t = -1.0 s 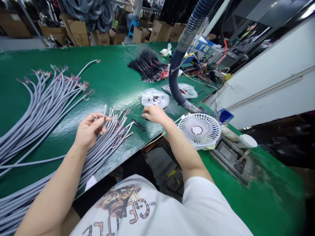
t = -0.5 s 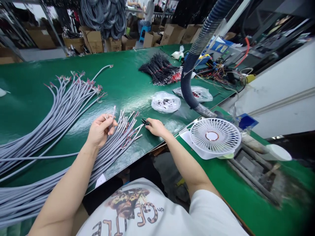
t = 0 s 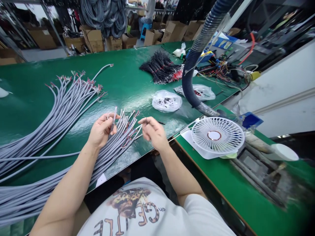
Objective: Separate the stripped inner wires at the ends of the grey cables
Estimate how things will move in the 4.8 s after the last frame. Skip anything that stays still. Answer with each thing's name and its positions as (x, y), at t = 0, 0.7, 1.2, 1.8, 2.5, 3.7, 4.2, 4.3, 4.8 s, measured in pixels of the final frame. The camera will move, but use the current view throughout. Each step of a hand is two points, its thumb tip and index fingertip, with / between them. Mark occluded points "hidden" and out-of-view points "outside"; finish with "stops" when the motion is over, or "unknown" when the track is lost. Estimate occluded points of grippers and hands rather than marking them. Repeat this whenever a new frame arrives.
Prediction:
small black wire cutters: (147, 123) (130, 127) (133, 132) (141, 136) (134, 136) (136, 136) stops
grey cable: (54, 156) (55, 154) (55, 155) (66, 149) stops
left hand: (114, 118)/(114, 117) (117, 121)/(117, 121) (119, 128)/(120, 139) (126, 136)/(129, 136) (126, 136)/(126, 139) stops
right hand: (143, 125)/(140, 123) (121, 126)/(125, 131) (125, 130)/(122, 132) (143, 138)/(139, 127) (133, 138)/(132, 129) stops

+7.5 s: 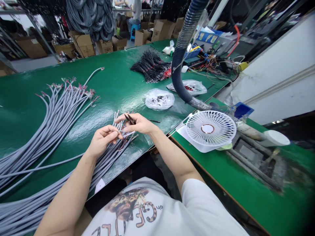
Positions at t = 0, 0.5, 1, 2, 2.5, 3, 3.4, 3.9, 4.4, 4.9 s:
small black wire cutters: (130, 119) (132, 119) (140, 128) (144, 131) (136, 136) (134, 134) (140, 133) (134, 133) (138, 131) (130, 130)
grey cable: (60, 163) (58, 165) (56, 167) (53, 165) (59, 156) (59, 158) (60, 158) (60, 157) (61, 157) (60, 160)
left hand: (117, 132)/(118, 134) (112, 130)/(112, 132) (108, 125)/(107, 128) (119, 140)/(122, 138) (122, 139)/(124, 137) (122, 137)/(123, 137) (121, 136)/(122, 137) (122, 137)/(123, 136) (123, 140)/(124, 140) (122, 142)/(126, 135)
right hand: (123, 132)/(119, 125) (123, 123)/(124, 124) (128, 130)/(124, 124) (135, 129)/(133, 127) (130, 138)/(127, 134) (125, 134)/(126, 136) (129, 133)/(129, 134) (125, 135)/(126, 135) (134, 132)/(126, 126) (125, 139)/(129, 141)

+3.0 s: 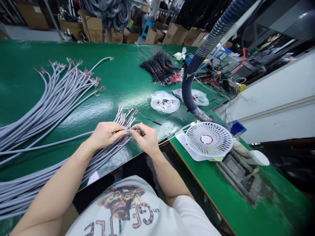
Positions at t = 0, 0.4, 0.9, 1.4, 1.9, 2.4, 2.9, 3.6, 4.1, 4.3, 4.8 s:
small black wire cutters: (140, 131) (146, 132) (139, 130) (145, 129) (136, 126) (137, 125) (135, 130) (147, 137) (136, 134) (138, 131) (134, 130)
grey cable: (58, 143) (58, 144) (58, 143) (60, 142) (59, 146) (58, 147) (59, 146) (61, 150) stops
left hand: (126, 132)/(127, 132) (126, 131)/(126, 132) (126, 132)/(126, 132) (127, 136)/(127, 136) (127, 137)/(130, 131) (128, 137)/(130, 135) (128, 135)/(128, 134) (126, 132)/(126, 132) (125, 127)/(124, 126) stops
right hand: (130, 130)/(131, 132) (135, 130)/(134, 130) (129, 131)/(130, 131) (140, 129)/(132, 121) (130, 135)/(133, 138) (129, 130)/(126, 129) (127, 136)/(131, 136) (140, 130)/(138, 132) (131, 137)/(131, 131) (132, 132)/(133, 129) (130, 129)/(129, 127)

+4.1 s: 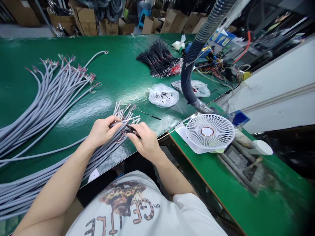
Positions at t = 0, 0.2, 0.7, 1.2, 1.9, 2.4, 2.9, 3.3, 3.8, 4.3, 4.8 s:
small black wire cutters: (132, 130) (135, 127) (131, 126) (149, 123) (137, 127) (148, 132) (144, 141) (142, 140) (138, 136) (149, 130) (143, 130)
grey cable: (57, 151) (56, 151) (56, 151) (56, 152) (56, 153) (59, 153) (59, 153) (58, 153) (50, 155) (55, 154) (53, 156)
left hand: (122, 124)/(121, 123) (122, 123)/(121, 123) (122, 123)/(121, 123) (121, 123)/(118, 122) (122, 124)/(126, 119) (126, 126)/(127, 126) (128, 128)/(128, 131) (128, 129)/(128, 133) (125, 126)/(124, 134) (125, 128)/(124, 136) (128, 141)/(124, 146)
right hand: (128, 134)/(128, 128) (129, 128)/(130, 125) (127, 126)/(126, 124) (135, 122)/(138, 118) (126, 124)/(128, 128) (146, 134)/(138, 131) (139, 131)/(132, 135) (138, 129)/(133, 133) (134, 128)/(129, 132) (141, 129)/(140, 125) (136, 140)/(141, 141)

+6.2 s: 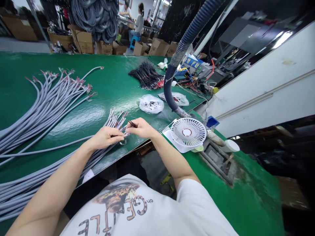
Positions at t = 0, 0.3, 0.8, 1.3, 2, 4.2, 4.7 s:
small black wire cutters: (133, 125) (133, 129) (142, 122) (140, 134) (132, 131) hidden (107, 117)
grey cable: (58, 147) (56, 149) (55, 151) (51, 150) (45, 148) (63, 155) outside
left hand: (124, 138)/(126, 139) (121, 132)/(122, 133) (127, 139)/(127, 133) (125, 143)/(125, 142) (112, 142)/(108, 138) (111, 134)/(114, 130) (100, 147)/(104, 147)
right hand: (125, 131)/(129, 133) (123, 130)/(123, 132) (132, 123)/(133, 127) (132, 133)/(131, 136) (122, 133)/(124, 135) (122, 129)/(117, 127) (96, 123)/(96, 127)

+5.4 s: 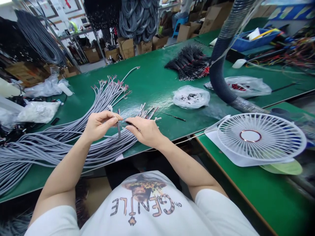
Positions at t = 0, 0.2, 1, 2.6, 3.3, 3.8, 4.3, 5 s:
small black wire cutters: (132, 125) (127, 124) (142, 121) (194, 98) (184, 100) (153, 126) (164, 128) (162, 118)
grey cable: (66, 132) (66, 132) (72, 133) (98, 140) (98, 140) (98, 140) (98, 141) (101, 133)
left hand: (117, 120)/(119, 120) (118, 122)/(120, 122) (123, 122)/(124, 123) unknown
right hand: (127, 127)/(124, 123) (124, 128)/(122, 124) (126, 126)/(127, 119) (189, 99)/(189, 101) (178, 101)/(176, 102) (146, 128)/(146, 126) (161, 129)/(158, 126) (149, 118)/(149, 119)

